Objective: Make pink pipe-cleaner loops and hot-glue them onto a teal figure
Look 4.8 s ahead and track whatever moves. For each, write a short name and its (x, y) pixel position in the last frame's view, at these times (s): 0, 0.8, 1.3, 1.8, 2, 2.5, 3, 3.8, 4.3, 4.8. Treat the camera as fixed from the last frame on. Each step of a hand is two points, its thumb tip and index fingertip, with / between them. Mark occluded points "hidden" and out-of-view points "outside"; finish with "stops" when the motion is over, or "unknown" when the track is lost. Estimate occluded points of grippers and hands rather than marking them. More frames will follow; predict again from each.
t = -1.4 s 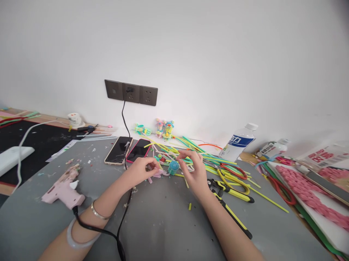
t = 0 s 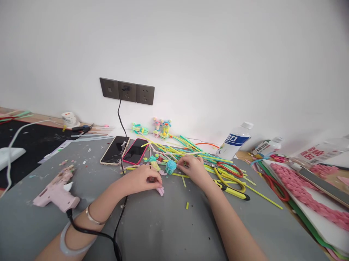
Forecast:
long pink pipe cleaner: hidden (172, 163) (171, 162) (179, 158) (181, 159) (185, 170) (190, 164) (181, 169) (183, 162) (176, 159)
short folded pink pipe-cleaner piece: hidden (161, 164) (161, 164) (160, 161) (162, 164) (163, 170) (166, 178) (163, 170) (165, 172) (164, 176)
left hand: (161, 186)/(161, 189) (160, 165)/(158, 165) (158, 164)/(157, 163) (158, 160)/(154, 161) (158, 162)/(156, 163) (162, 167)/(160, 168) (165, 174)/(163, 175) (163, 172)/(163, 170) (164, 173)/(165, 173) (164, 177)/(165, 179)
right hand: (177, 164)/(179, 167) (174, 163)/(171, 168) (177, 162)/(175, 168) (185, 158)/(176, 154) (183, 163)/(173, 156) (167, 170)/(168, 170) (188, 153)/(187, 169) (167, 171)/(168, 176) (166, 170)/(172, 177) (164, 175)/(170, 180)

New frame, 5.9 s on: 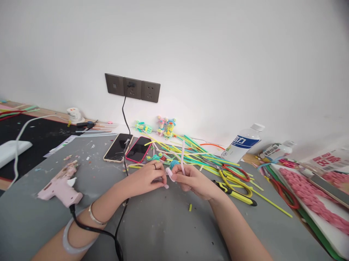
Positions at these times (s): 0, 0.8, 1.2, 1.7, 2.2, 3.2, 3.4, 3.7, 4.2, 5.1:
long pink pipe cleaner: (182, 159) (183, 157) (183, 157) (183, 158) (183, 158) (191, 164) (189, 162) (191, 167) (190, 166) (192, 168)
short folded pink pipe-cleaner piece: (165, 186) (166, 168) (167, 168) (167, 168) (167, 169) (164, 196) stops
left hand: (167, 184)/(167, 187) (169, 168)/(165, 168) (170, 169)/(167, 165) (169, 170)/(168, 168) (169, 170)/(167, 170) (170, 171)/(168, 170) (169, 171)/(167, 169) (169, 170)/(166, 168) (168, 171)/(166, 169) (169, 172)/(168, 174)
right hand: (171, 177)/(176, 179) (170, 170)/(175, 174) (170, 170)/(173, 173) (170, 170)/(173, 174) (169, 172)/(173, 175) (187, 154)/(181, 170) (178, 163)/(178, 167) (175, 167)/(178, 170) (173, 166)/(175, 170) (175, 176)/(176, 177)

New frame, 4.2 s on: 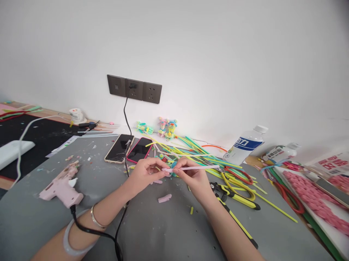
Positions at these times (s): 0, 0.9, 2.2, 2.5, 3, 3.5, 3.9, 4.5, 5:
long pink pipe cleaner: (191, 168) (193, 170) (194, 167) (188, 175) (184, 176) (182, 172) (184, 165) (182, 164) (184, 167)
short folded pink pipe-cleaner piece: (167, 172) (171, 177) (169, 189) stops
left hand: (169, 172)/(167, 171) (170, 174)/(169, 175) (169, 173)/(170, 174) (171, 172)/(166, 179) (175, 191)/(170, 196) (175, 190)/(170, 194) (170, 176)/(170, 181) (168, 178)/(166, 187) (172, 172)/(170, 182)
right hand: (174, 168)/(176, 172) (176, 178)/(177, 179) (176, 170)/(177, 174) (170, 177)/(172, 179) (174, 191)/(173, 177) (174, 185)/(174, 183) (172, 174)/(172, 174) (172, 174)/(172, 176) (175, 172)/(174, 173)

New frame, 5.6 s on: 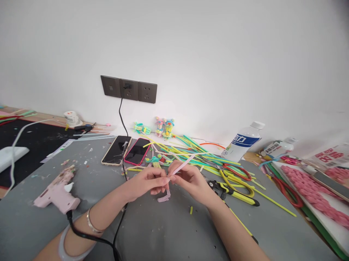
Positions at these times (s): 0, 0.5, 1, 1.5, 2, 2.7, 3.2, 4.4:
long pink pipe cleaner: (180, 168) (178, 169) (186, 170) (182, 188) (178, 185) (178, 179) (177, 180) (179, 170)
left hand: (171, 179)/(165, 191) (170, 183)/(165, 193) (168, 172)/(166, 176) (168, 172)/(164, 179) (166, 167)/(164, 175) (172, 195)/(166, 200) (173, 198)/(167, 203) (168, 175)/(170, 185)
right hand: (171, 176)/(169, 179) (172, 178)/(170, 182) (175, 171)/(175, 175) (170, 180)/(165, 180) (171, 180)/(163, 179) (171, 193)/(174, 191) (170, 196)/(173, 192) (172, 171)/(173, 175)

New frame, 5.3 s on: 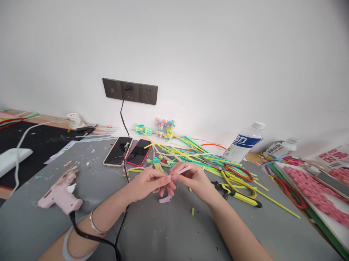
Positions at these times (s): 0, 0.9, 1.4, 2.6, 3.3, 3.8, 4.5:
long pink pipe cleaner: (179, 173) (173, 181) (174, 175) (172, 175) (172, 176) (170, 173) (166, 171)
left hand: (172, 178)/(174, 191) (170, 172)/(165, 180) (171, 177)/(166, 184) (174, 184)/(171, 192) (169, 182)/(163, 193) (170, 172)/(168, 181) (169, 171)/(166, 179)
right hand: (172, 177)/(173, 178) (170, 178)/(169, 183) (170, 179)/(171, 183) (170, 179)/(171, 181) (168, 178)/(171, 180) (174, 173)/(178, 180) (172, 178)/(168, 182)

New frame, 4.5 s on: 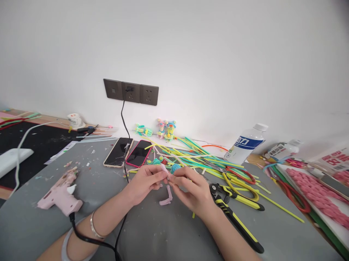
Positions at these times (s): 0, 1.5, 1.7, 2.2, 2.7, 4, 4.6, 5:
long pink pipe cleaner: (166, 173) (170, 195) (172, 195) (171, 176) (169, 176) (159, 178) (159, 181) (158, 181)
left hand: (169, 172)/(166, 181) (171, 205)/(169, 205) (173, 207)/(167, 207) (170, 177)/(167, 188) (168, 177)/(167, 183) (159, 177)/(159, 179) (160, 186)/(163, 180) (161, 172)/(165, 171)
right hand: (172, 180)/(169, 184) (170, 204)/(170, 199) (171, 202)/(172, 199) (170, 176)/(172, 179) (170, 175)/(175, 185) (177, 166)/(174, 168) (189, 158)/(185, 161) (189, 166)/(189, 167)

